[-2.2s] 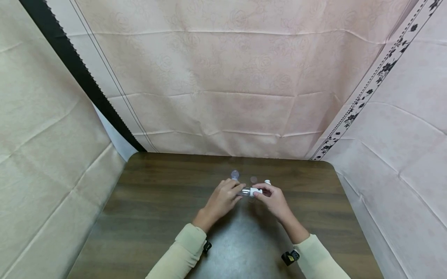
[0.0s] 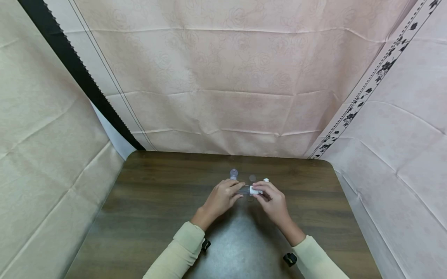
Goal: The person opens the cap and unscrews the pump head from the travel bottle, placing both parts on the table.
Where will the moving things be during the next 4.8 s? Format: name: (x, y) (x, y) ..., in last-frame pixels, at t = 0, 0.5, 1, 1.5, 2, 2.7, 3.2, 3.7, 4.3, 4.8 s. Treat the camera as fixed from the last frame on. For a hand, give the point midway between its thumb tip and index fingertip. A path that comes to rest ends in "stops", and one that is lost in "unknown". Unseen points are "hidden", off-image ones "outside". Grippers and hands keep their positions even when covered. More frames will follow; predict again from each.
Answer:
right hand: (251, 192) (251, 193) (256, 189) (262, 184) (256, 184) (252, 187) (251, 189) stops

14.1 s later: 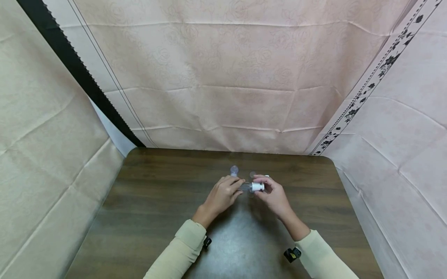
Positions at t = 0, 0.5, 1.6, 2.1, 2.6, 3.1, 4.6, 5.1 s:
clear plastic travel bottle: (244, 187) (244, 187) (244, 187) (244, 186) (243, 185) (242, 184) (235, 182) (234, 182)
white pump head: (258, 187) (258, 186) (258, 184) (258, 184) (258, 182) (260, 179) (272, 185) (271, 191)
left hand: (242, 187) (242, 186) (243, 186) (243, 185) (243, 184) (241, 183) (232, 182) (232, 182)
right hand: (253, 187) (255, 183) (255, 184) (254, 183) (254, 181) (259, 179) (272, 184) (270, 190)

